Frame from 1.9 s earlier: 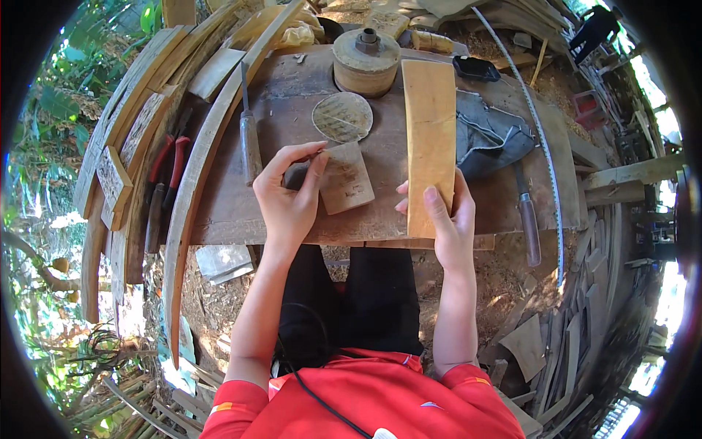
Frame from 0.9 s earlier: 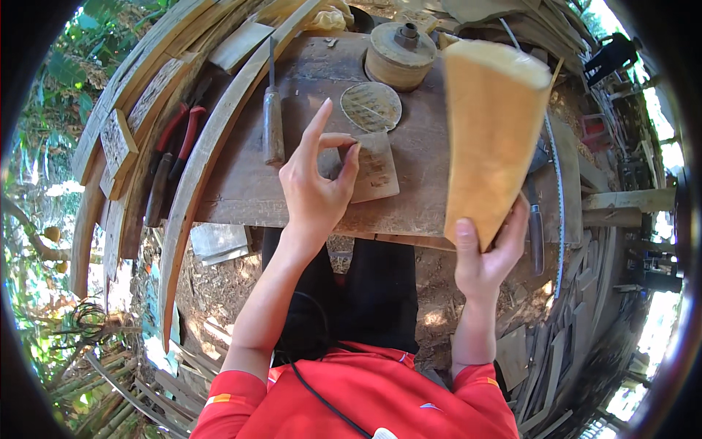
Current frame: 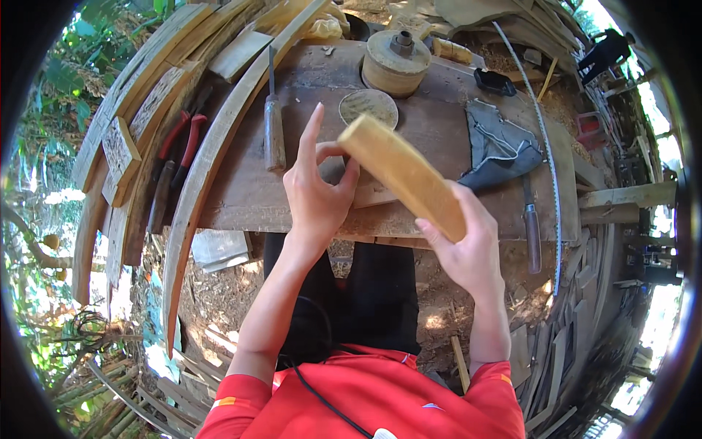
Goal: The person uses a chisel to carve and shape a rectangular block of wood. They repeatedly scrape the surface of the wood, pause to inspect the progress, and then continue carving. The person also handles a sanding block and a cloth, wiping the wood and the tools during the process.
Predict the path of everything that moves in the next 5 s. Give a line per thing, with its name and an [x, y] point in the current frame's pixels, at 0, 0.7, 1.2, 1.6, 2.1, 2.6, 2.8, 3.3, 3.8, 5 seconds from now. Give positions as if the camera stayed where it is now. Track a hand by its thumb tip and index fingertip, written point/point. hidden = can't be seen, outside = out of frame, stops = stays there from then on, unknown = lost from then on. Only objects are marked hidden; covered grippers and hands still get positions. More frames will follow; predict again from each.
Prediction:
long pale wooden plank: [406, 176] [479, 150] [400, 182] [437, 177] [465, 152] [466, 152] [465, 151] [488, 176] [430, 189] [474, 144]
left hand: [355, 157]/[319, 104] [342, 153]/[342, 135] [347, 158]/[327, 111] [348, 159]/[327, 111] [348, 159]/[334, 121] [353, 168]/[357, 158] [355, 169]/[358, 159] [359, 174]/[346, 123] [361, 178]/[342, 119] [375, 210]/[357, 127]
right hand: [427, 217]/[452, 180] [467, 185]/[469, 166] [421, 232]/[450, 192] [424, 244]/[459, 207] [453, 209]/[463, 182] [460, 191]/[461, 168] [459, 191]/[461, 167] [455, 242]/[490, 202] [443, 256]/[484, 213] [483, 167]/[488, 150]

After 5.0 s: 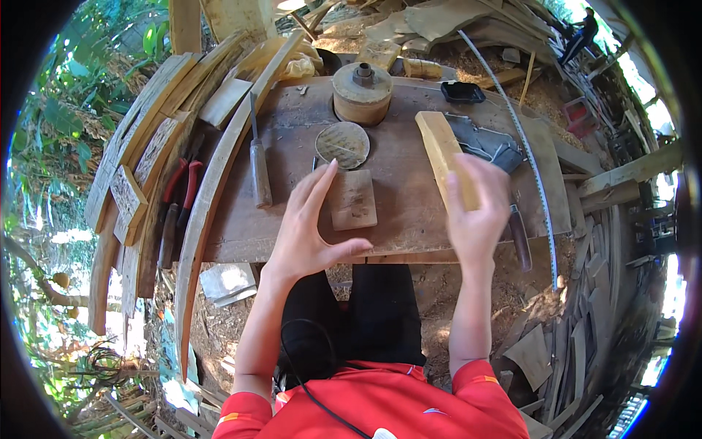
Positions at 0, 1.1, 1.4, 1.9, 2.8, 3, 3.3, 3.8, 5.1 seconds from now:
long pale wooden plank: [445, 157] [453, 170] stops
small brown wood block: [352, 200] [315, 198] [308, 201] [326, 192] [349, 208] [344, 206] [355, 190] [348, 187] [331, 214]
round sanding disc: [342, 146] [316, 216] [314, 199] [310, 217] [374, 211] [375, 218] [336, 221] [313, 214] hidden
left hand: [359, 232]/[331, 159] [351, 230]/[275, 158] [353, 230]/[271, 157] [350, 230]/[274, 160] [365, 233]/[312, 153] [357, 240]/[319, 165] [347, 235]/[338, 184] [343, 225]/[340, 188] [345, 225]/[341, 187]
right hand: [454, 177]/[457, 160] [348, 228]/[332, 199] [340, 221]/[322, 194] [344, 223]/[325, 198] [371, 224]/[363, 204] [377, 231]/[366, 210] [354, 236]/[341, 204] [339, 224]/[325, 197] [341, 222]/[333, 195]

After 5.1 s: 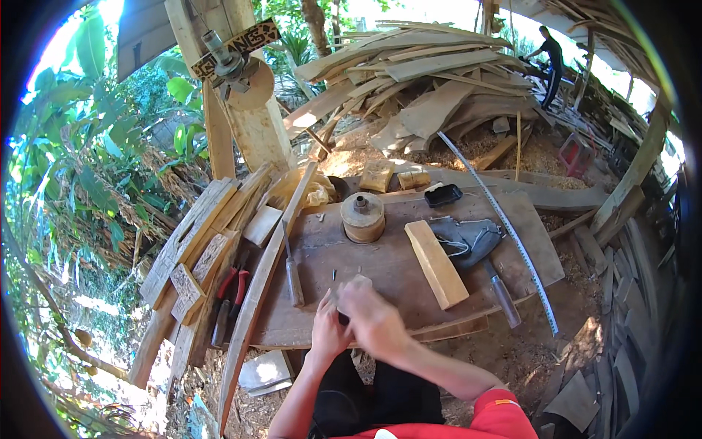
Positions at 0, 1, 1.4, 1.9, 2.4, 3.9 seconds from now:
small brown wood block: [344, 307] [353, 308] [363, 294] [365, 294] [361, 293] [352, 294]
round sanding disc: hidden [361, 289] [353, 311] [342, 310] [338, 310] [372, 277]
left hand: [360, 318]/[354, 290] [365, 316]/[354, 286] [371, 320]/[318, 276] [366, 316]/[303, 281] [362, 317]/[295, 283] [353, 314]/[302, 281]
right hand: [355, 314]/[347, 296] [367, 306]/[360, 289] [369, 322]/[358, 308] [358, 319]/[349, 300] [357, 318]/[350, 297] [375, 293]/[369, 278]

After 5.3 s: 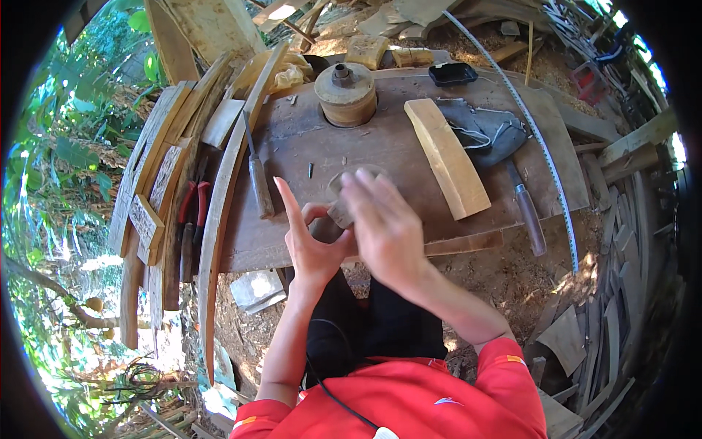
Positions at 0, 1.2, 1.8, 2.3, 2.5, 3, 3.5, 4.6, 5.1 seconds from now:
small brown wood block: [341, 213] [325, 220] [358, 197] [344, 205] [345, 203] [345, 200] [331, 212] [338, 204] [335, 202]
round sanding disc: [353, 184] [322, 205] [317, 221] [313, 234] [305, 231] [304, 229] [335, 183] [304, 226] [299, 221]
left hand: [347, 223]/[269, 181] [353, 218]/[331, 208] [361, 222]/[339, 208] [349, 219]/[328, 214] [347, 220]/[325, 213] [350, 219]/[327, 206] [351, 219]/[324, 199] [330, 229]/[306, 227] [330, 234]/[308, 222]
right hand: [348, 225]/[341, 202] [347, 225]/[336, 193] [341, 248]/[324, 221] [335, 247]/[324, 223] [335, 243]/[324, 219] [339, 235]/[326, 210] [356, 217]/[345, 195] [321, 242]/[309, 217] [324, 236]/[316, 209]

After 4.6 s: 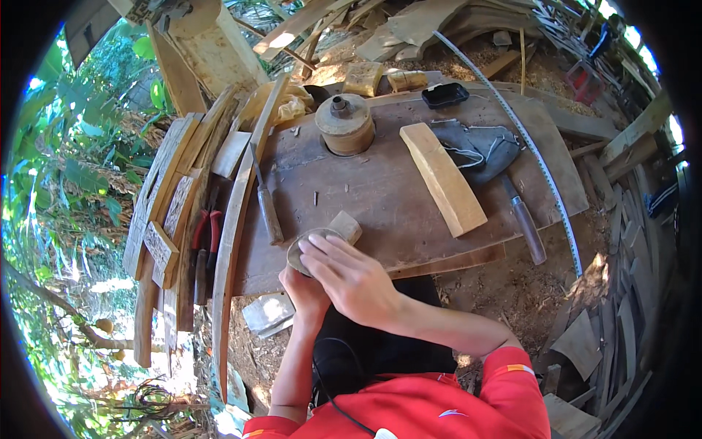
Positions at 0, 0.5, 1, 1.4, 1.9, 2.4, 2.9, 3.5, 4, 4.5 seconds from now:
small brown wood block: [342, 229] [340, 227] [322, 247] [339, 225] [324, 249] [331, 232] [334, 236] [341, 228] stops
round sanding disc: [310, 251] [307, 246] [324, 214] [304, 240] [331, 217] [347, 223] [351, 210] [318, 261] [318, 259] hidden
left hand: [336, 253]/[313, 252] [337, 258]/[315, 248] [332, 257]/[316, 245] [332, 258]/[313, 243] [334, 259]/[316, 245] [334, 243]/[305, 216] [350, 258]/[275, 220] stops
right hand: [327, 265]/[315, 242] [330, 260]/[321, 235] [333, 250]/[326, 226] [332, 248]/[321, 228] [338, 256]/[327, 235] [362, 239]/[351, 216] [351, 245]/[344, 223] [340, 265]/[328, 243] [341, 260]/[329, 240] [343, 253]/[331, 235]

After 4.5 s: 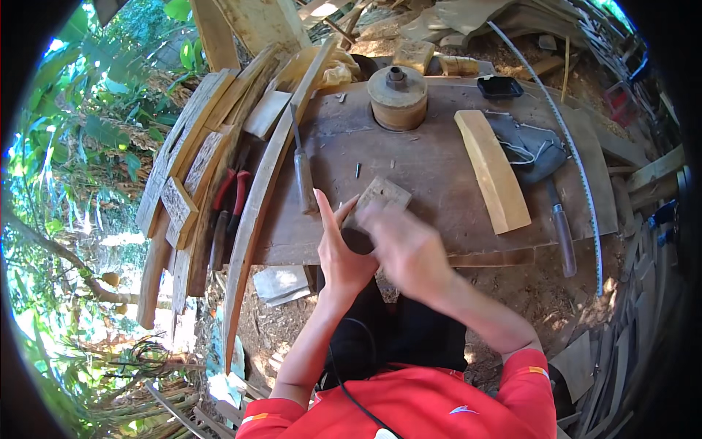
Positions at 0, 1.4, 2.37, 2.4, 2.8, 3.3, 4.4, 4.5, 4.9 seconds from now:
small brown wood block: [382, 201] [366, 201] [365, 194] [362, 193] [364, 192] [366, 189] [362, 204] [362, 202] [375, 190]
round sanding disc: hidden hidden [353, 209] [343, 210] [344, 205] [337, 218] [334, 229] [338, 229] [357, 219]
left hand: [386, 233]/[311, 189] [370, 232]/[294, 193] [345, 222]/[315, 187] [348, 225]/[310, 184] [355, 227]/[298, 185] [355, 225]/[321, 200] [344, 238]/[316, 215] [350, 235]/[323, 211] [363, 230]/[337, 203]
right hand: [381, 232]/[372, 211] [369, 233]/[368, 212] [364, 225]/[356, 199] [362, 225]/[353, 199] [350, 230]/[347, 211] [345, 240]/[339, 217] [533, 315]/[534, 321] [528, 312]/[530, 315] [440, 325]/[434, 298]

